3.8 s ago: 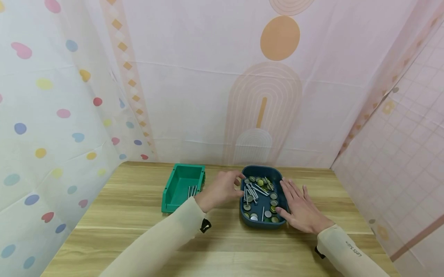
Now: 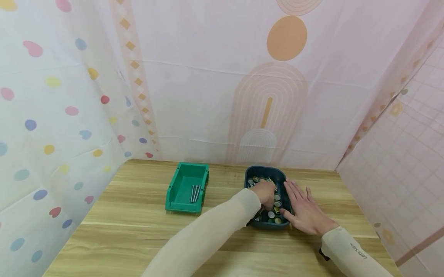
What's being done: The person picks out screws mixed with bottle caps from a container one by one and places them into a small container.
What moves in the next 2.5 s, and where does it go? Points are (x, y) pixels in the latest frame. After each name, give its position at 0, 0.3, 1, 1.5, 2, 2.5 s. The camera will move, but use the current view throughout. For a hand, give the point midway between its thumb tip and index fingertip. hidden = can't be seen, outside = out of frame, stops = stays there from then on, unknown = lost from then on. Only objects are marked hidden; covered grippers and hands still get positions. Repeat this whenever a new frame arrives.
long silver screw: hidden hidden (259, 190) (246, 192) (228, 189) (210, 183)

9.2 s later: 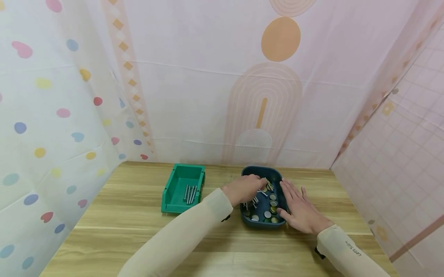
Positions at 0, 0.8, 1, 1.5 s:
long silver screw: hidden (244, 186) (239, 185) (219, 182)
left hand: (250, 190) (236, 186) (230, 184) (214, 181)

